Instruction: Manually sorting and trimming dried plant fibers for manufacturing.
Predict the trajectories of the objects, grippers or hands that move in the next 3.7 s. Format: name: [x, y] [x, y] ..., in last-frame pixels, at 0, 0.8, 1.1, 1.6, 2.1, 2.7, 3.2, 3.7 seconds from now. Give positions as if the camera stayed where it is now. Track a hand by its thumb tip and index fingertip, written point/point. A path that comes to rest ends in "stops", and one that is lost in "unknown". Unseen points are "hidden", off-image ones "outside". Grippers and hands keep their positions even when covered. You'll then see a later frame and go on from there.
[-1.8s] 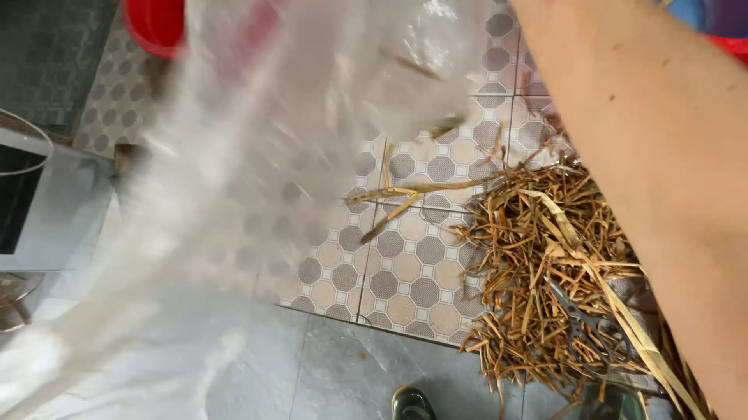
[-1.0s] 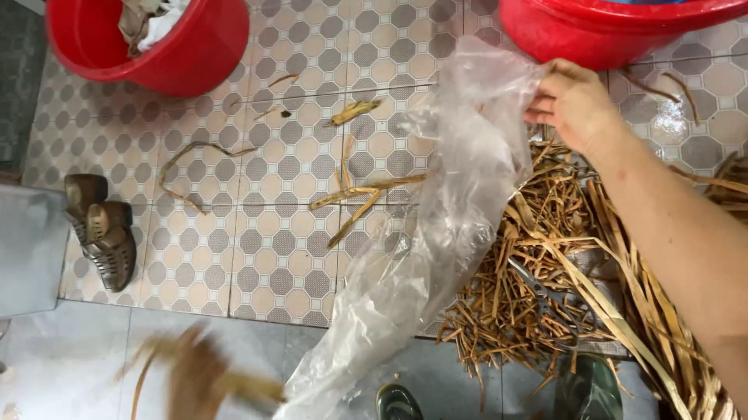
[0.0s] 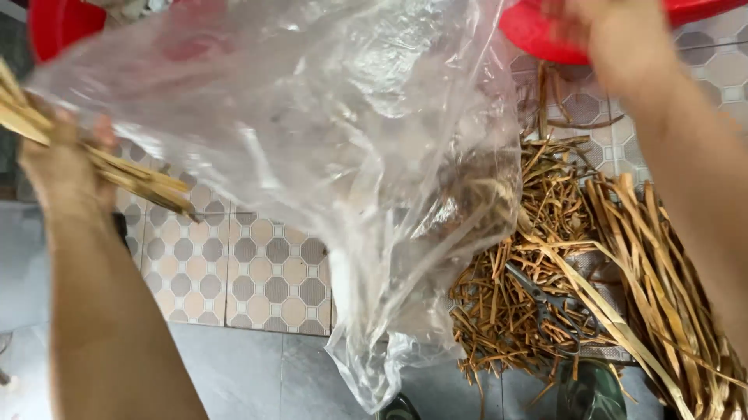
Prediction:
clear plastic sheet: [351, 163] [392, 200] [378, 242] [365, 224] [365, 224] [365, 224] [385, 250] [376, 253]
small handful of dried fiber strips: [93, 157] [331, 319] [239, 369] [103, 361] [365, 232] [394, 217] [408, 255] [408, 255]
left hand: [51, 115]/[49, 114] [342, 298]/[350, 290] [241, 335]/[241, 330] [102, 366]/[112, 373] [346, 206]/[355, 203] [486, 387]/[482, 319] [357, 323]/[336, 283] [346, 302]/[335, 281]
right hand: [563, 33]/[555, 16] [449, 261]/[453, 270] [486, 291]/[487, 294] [499, 363]/[492, 341] [434, 245]/[432, 207] [462, 235]/[453, 207] [469, 217]/[464, 198] [476, 222]/[474, 186]

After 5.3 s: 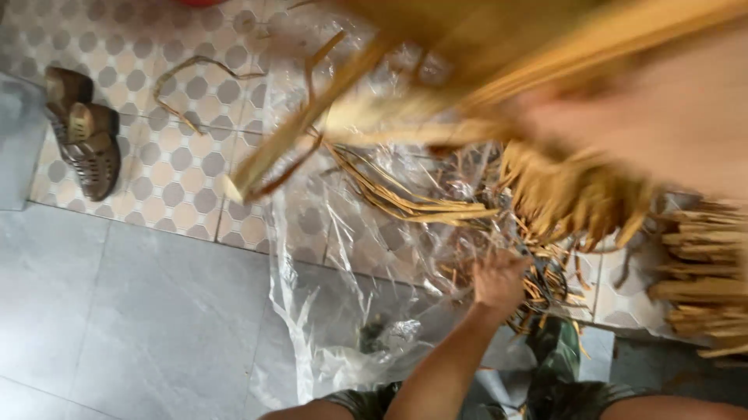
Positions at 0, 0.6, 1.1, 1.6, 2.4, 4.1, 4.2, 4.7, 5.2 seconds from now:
clear plastic sheet: [374, 233] [385, 233] [392, 217] [402, 216] [407, 220] [392, 212] stops
large tied bundle of dried fibers: [538, 123] [403, 194] [404, 197] [431, 192] [449, 194] [430, 193] stops
tied bundle of dried fibers: hidden hidden hidden hidden hidden hidden outside [568, 199] [563, 197]
left hand: [510, 274]/[526, 259] [473, 259]/[477, 264] [429, 212]/[411, 220] [459, 205]/[439, 214] [491, 217]/[463, 223] [549, 231]/[527, 203] [588, 250]/[575, 206] [623, 234]/[598, 233] [607, 239]/[531, 219]
right hand: [490, 167]/[450, 5] [468, 222]/[422, 193] [509, 179]/[502, 171] [570, 188]/[566, 183] [541, 117]/[549, 105] unknown

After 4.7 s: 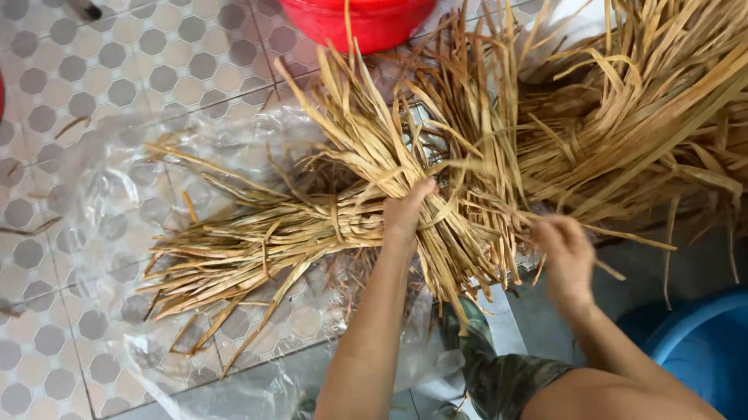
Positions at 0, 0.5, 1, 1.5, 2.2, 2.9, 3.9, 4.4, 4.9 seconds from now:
tied bundle of dried fibers: [392, 175] [395, 172] [384, 182] [340, 212] [355, 185] [259, 257] [277, 271] [287, 267] [309, 259]
loose bunch of dried fibers: [473, 128] [473, 128] [473, 128] [444, 125] [471, 105] [242, 214] [245, 242] [258, 235] [287, 232]
single dried fiber strip: hidden hidden hidden hidden hidden [387, 118] [410, 135] [406, 112] [328, 206]
left hand: [437, 183]/[430, 188] [437, 190]/[387, 201] [427, 196]/[421, 188] [366, 204]/[369, 205] [401, 205]/[387, 186] [341, 287]/[319, 258] [287, 270]/[301, 242] [274, 272]/[297, 236] [311, 257]/[331, 238]
right hand: [533, 228]/[532, 218] [553, 203]/[560, 198] [502, 189]/[502, 176] [423, 162]/[471, 116] [465, 154]/[469, 119] [327, 283]/[301, 221] [417, 125]/[415, 122] [421, 140]/[414, 136] [368, 266]/[360, 259]

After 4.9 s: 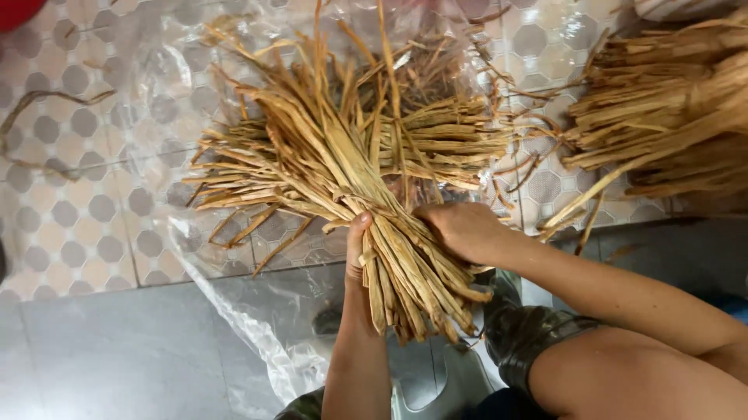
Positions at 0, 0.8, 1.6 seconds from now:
tied bundle of dried fibers: [362, 210] [312, 214] [316, 200]
loose bunch of dried fibers: [356, 187] [301, 186] [303, 175]
single dried fiber strip: [400, 157] outside [385, 227]
left hand: [369, 211]/[390, 190] [283, 220]/[316, 169] [293, 219]/[325, 197]
right hand: [426, 233]/[416, 221] [720, 76]/[712, 81] [476, 205]/[460, 202]

